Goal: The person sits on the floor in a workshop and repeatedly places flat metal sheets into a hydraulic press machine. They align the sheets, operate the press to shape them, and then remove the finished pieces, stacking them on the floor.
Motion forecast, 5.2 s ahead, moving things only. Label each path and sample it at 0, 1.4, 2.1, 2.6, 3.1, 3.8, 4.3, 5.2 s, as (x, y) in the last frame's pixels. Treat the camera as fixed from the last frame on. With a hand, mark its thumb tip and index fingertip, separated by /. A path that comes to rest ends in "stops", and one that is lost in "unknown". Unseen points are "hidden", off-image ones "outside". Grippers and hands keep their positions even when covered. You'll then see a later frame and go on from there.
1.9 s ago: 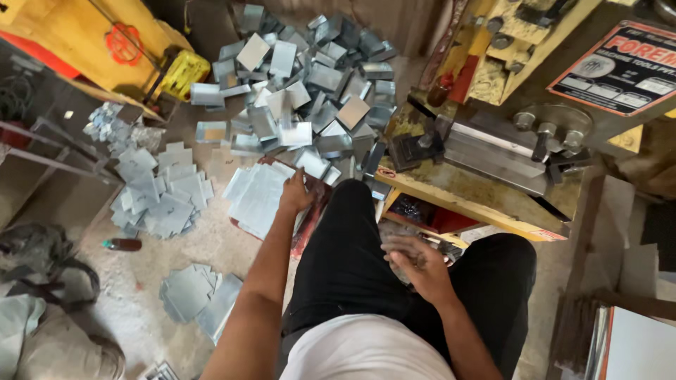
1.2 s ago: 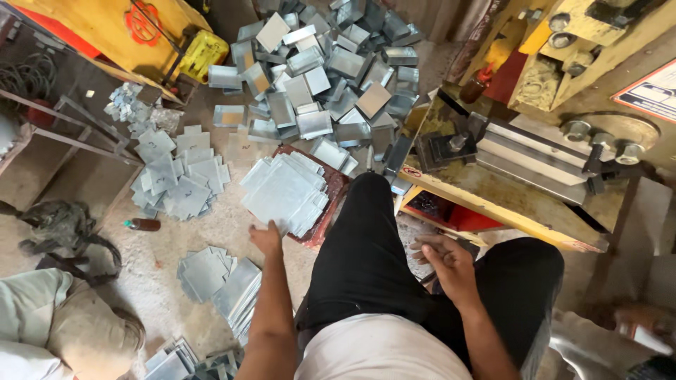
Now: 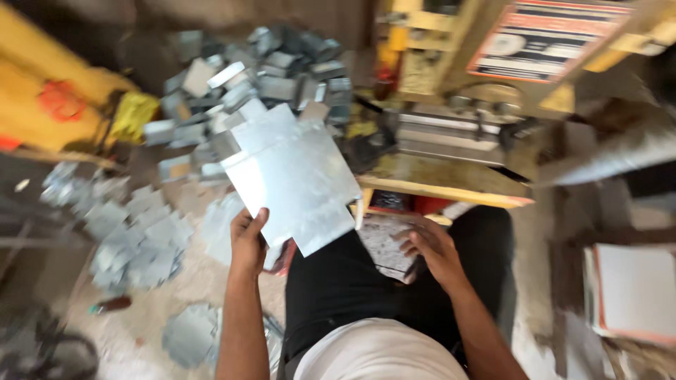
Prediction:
notched metal sheet, folded into a tray: (293, 177) (449, 173) (448, 160) (452, 182) (447, 162) (452, 144) (458, 172) (440, 158)
left hand: (263, 214)/(269, 209) (392, 176)/(403, 188) (394, 177)/(408, 172) (417, 201)/(413, 180) (409, 188)/(405, 166) (374, 172)/(401, 173) (415, 187)/(423, 181) (395, 201)/(391, 170)
right hand: (412, 234)/(407, 218) (513, 192)/(500, 177) (507, 167)/(501, 169) (498, 252)/(480, 250) (494, 209)/(497, 189) (532, 178)/(501, 171) (465, 202)/(479, 186) (440, 197)/(434, 196)

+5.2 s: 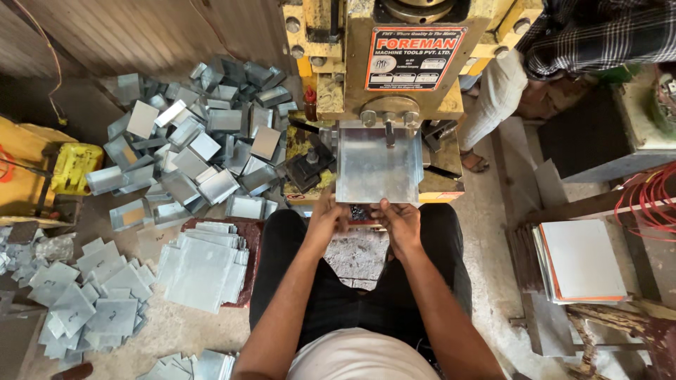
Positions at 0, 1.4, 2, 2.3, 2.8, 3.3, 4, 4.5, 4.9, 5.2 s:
notched metal sheet, folded into a tray: (378, 166) (388, 195) (381, 155) (381, 153) (384, 154) (341, 211) (163, 175) stops
left hand: (341, 212)/(335, 183) (327, 187)/(350, 181) (345, 185)/(337, 163) (344, 185)/(332, 165) (353, 192)/(335, 156) (307, 228)/(307, 234) (184, 290)/(164, 310) (196, 284)/(191, 295) (190, 291)/(191, 301) (188, 289)/(191, 296)
right hand: (383, 201)/(378, 202) (443, 190)/(437, 162) (400, 183)/(426, 155) (401, 183)/(432, 159) (407, 183)/(418, 162) (370, 228)/(384, 205) (328, 250)/(321, 244) (332, 252)/(326, 244) (334, 252)/(329, 246) (332, 254)/(327, 250)

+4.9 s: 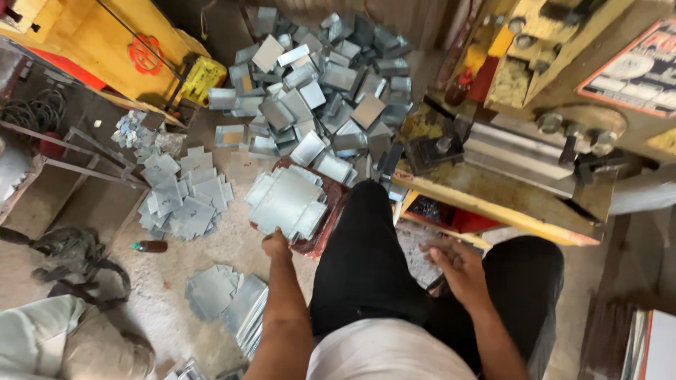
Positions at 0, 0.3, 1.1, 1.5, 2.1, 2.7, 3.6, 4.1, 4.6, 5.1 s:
notched metal sheet, folded into a tray: (286, 203) (292, 201) (292, 204) (291, 205) (297, 197) (286, 175) (526, 222) (522, 217) (528, 207) (524, 202)
left hand: (280, 224)/(277, 232) (279, 221)/(278, 228) (332, 220)/(330, 200) (322, 222)/(316, 208) (292, 213)/(287, 221) (269, 199)/(267, 200) (475, 226)/(474, 207) (469, 218)/(471, 195) (466, 219)/(471, 218) (459, 206)/(468, 215)
right hand: (435, 253)/(430, 245) (432, 254)/(426, 247) (423, 266)/(420, 250) (424, 268)/(423, 253) (421, 267)/(419, 252) (426, 261)/(422, 246) (550, 287)/(554, 259) (545, 266)/(552, 248) (556, 262)/(560, 248) (552, 259)/(556, 248)

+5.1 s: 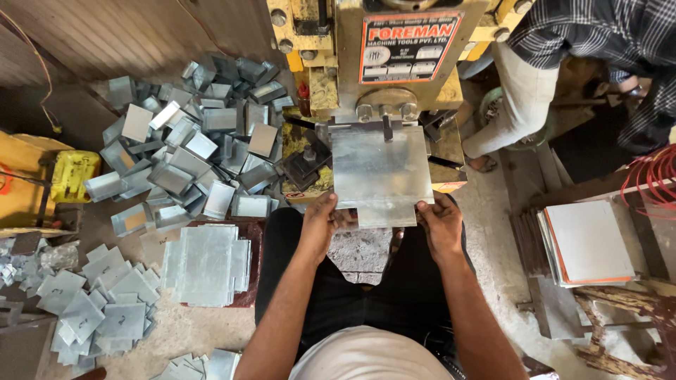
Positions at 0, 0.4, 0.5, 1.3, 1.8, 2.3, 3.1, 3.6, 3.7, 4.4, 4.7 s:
notched metal sheet, folded into a tray: (380, 169) (382, 165) (383, 164) (390, 183) (380, 170) (382, 169) (374, 158) (381, 159) (380, 162) (380, 147) (409, 212)
left hand: (333, 196)/(345, 200) (319, 186)/(347, 187) (324, 185)/(353, 189) (361, 210)/(361, 197) (338, 205)/(347, 200) (315, 193)/(341, 198) (330, 189)/(347, 191) (333, 191)/(349, 201) (331, 196)/(353, 211) (379, 166)/(384, 183) (365, 200)/(377, 207)
right hand: (421, 204)/(422, 193) (459, 168)/(432, 168) (434, 160)/(422, 162) (438, 205)/(440, 186) (426, 189)/(424, 170) (454, 171)/(426, 171) (395, 199)/(391, 195) (396, 197)/(394, 203) (395, 198)/(394, 203) (420, 195)/(399, 204) (475, 183)/(436, 165)

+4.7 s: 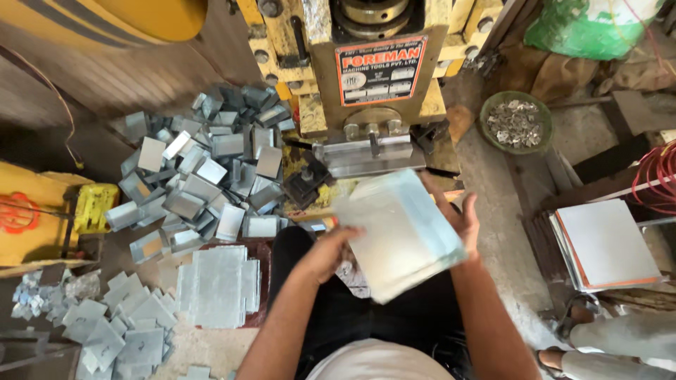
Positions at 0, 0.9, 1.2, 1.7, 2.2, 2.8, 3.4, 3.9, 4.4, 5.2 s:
notched metal sheet, folded into a tray: (399, 232) (372, 166) (373, 165) (369, 194) (273, 231) (228, 184) stops
notched metal sheet: (218, 286) (218, 286) (218, 286) (218, 286) (218, 286) (218, 286) (203, 290) (207, 283) (195, 267) (377, 206)
left hand: (356, 223)/(370, 229) (340, 201)/(330, 182) (340, 198)/(322, 194) (338, 232)/(335, 218) (263, 252)/(269, 244) (252, 278)/(241, 269) (241, 295)/(236, 285) (204, 312)/(194, 325) (190, 295)/(200, 308) (341, 229)/(343, 217)
right hand: (460, 199)/(423, 184) (397, 194)/(414, 172) (394, 196)/(418, 173) (415, 195)/(421, 183) (350, 286)/(336, 255) (339, 272)/(332, 263) (337, 268)/(331, 260) (332, 270)/(326, 263) (339, 274)/(332, 268) (414, 228)/(414, 204)

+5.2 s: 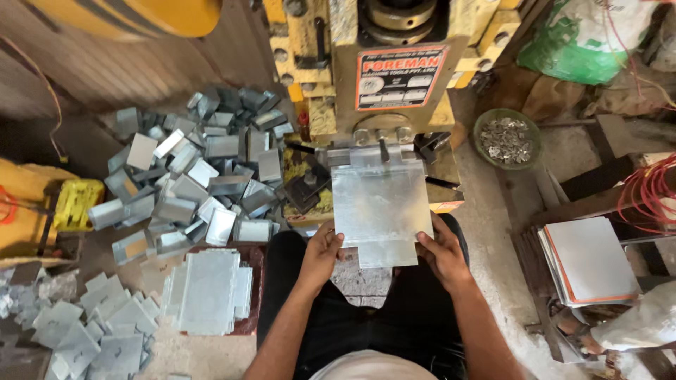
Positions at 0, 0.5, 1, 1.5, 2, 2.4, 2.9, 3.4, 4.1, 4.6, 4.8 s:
notched metal sheet: (381, 209) (381, 193) (384, 172) (396, 184) (369, 189) (381, 198) (380, 189) (381, 188) (402, 189) (377, 182) (378, 180)
left hand: (344, 231)/(346, 219) (339, 213)/(343, 198) (315, 202)/(341, 201) (353, 231)/(374, 207) (349, 221)/(339, 197) (338, 208)/(342, 208) (346, 220)/(352, 214) (329, 211)/(348, 214) (357, 221)/(366, 209) (345, 210)/(345, 197) (347, 211)/(345, 196)
right hand: (419, 233)/(418, 209) (426, 212)/(430, 190) (459, 188)/(437, 180) (405, 238)/(394, 219) (460, 194)/(457, 185) (429, 217)/(419, 213) (434, 208)/(421, 205) (448, 195)/(417, 199) (422, 211)/(422, 198) (393, 215)/(387, 217) (394, 215)/(389, 216)

